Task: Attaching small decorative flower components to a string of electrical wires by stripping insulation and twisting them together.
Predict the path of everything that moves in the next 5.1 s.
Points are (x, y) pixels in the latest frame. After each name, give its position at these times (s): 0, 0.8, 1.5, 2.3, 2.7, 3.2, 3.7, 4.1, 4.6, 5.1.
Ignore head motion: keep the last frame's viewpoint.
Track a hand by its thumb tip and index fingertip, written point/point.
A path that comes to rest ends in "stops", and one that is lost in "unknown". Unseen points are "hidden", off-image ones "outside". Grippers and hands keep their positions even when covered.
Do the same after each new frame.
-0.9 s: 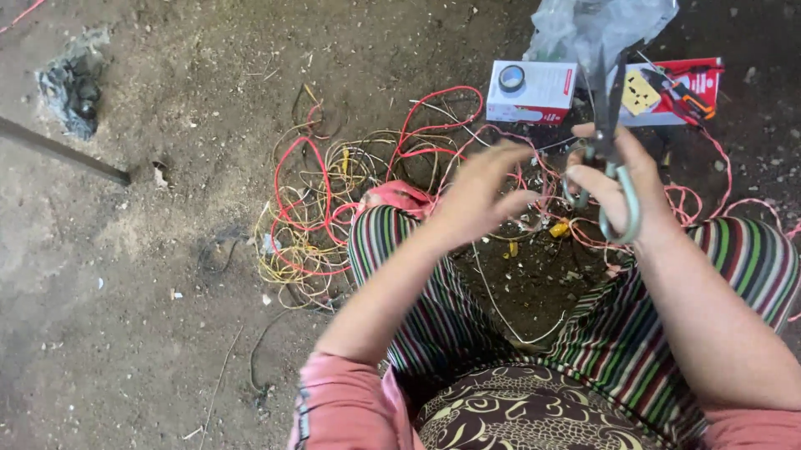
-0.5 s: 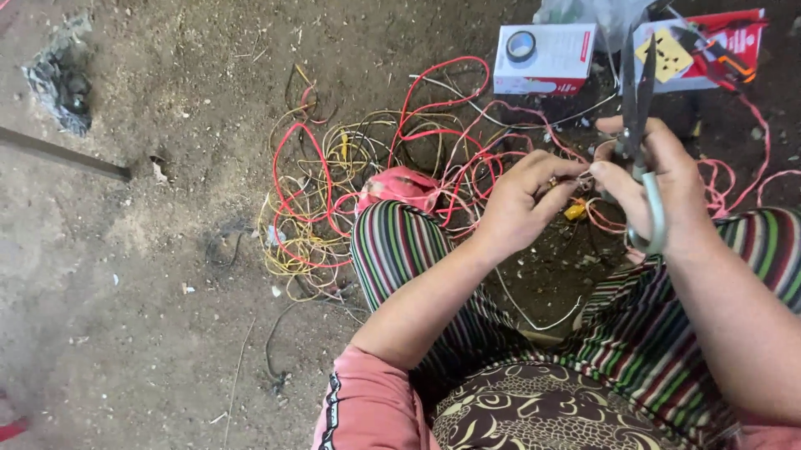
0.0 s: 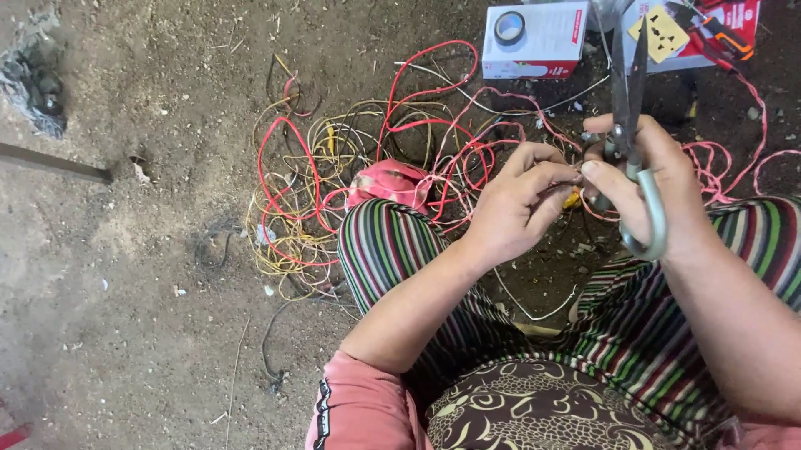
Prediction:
large scissors with pale green handles: (628, 150) (623, 151) (613, 152) (570, 168) (565, 176) (566, 183) (568, 192) (564, 173) (565, 182) (570, 194)
pink twisted electrical wire string: (579, 176) (578, 174) (565, 168) (525, 165) stops
left hand: (565, 194)/(573, 174) (569, 182)/(565, 166) (549, 179)/(556, 174) (512, 163)/(520, 158) (510, 169)/(521, 155) (507, 171)/(518, 160) (510, 165)/(514, 167) (504, 168)/(519, 154) (507, 168)/(518, 162) (512, 165)/(517, 166)
right hand: (592, 174)/(593, 128) (593, 169)/(602, 126) (574, 171)/(594, 116) (550, 218)/(562, 131) (549, 256)/(559, 136) (548, 236)/(561, 145) (556, 236)/(544, 158) (547, 253)/(555, 135) (546, 234)/(557, 145) (553, 236)/(541, 162)

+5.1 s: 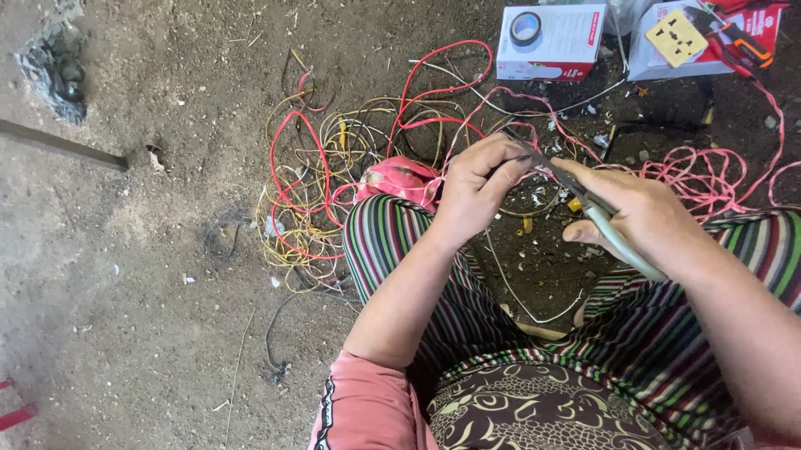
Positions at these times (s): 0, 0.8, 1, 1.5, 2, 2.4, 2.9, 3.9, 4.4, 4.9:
large scissors with pale green handles: (583, 196) (582, 179) (583, 188) (587, 198) (588, 199) (586, 180) (581, 187) (577, 175) (581, 193) (600, 182)
right hand: (564, 239)/(554, 162) (559, 258)/(568, 136) (561, 247)/(570, 145) (567, 239)/(559, 161) (584, 232)/(560, 168) (559, 252)/(574, 138) (560, 240)/(565, 148) (556, 224)/(574, 142) (563, 236)/(562, 160) (570, 235)/(587, 130)

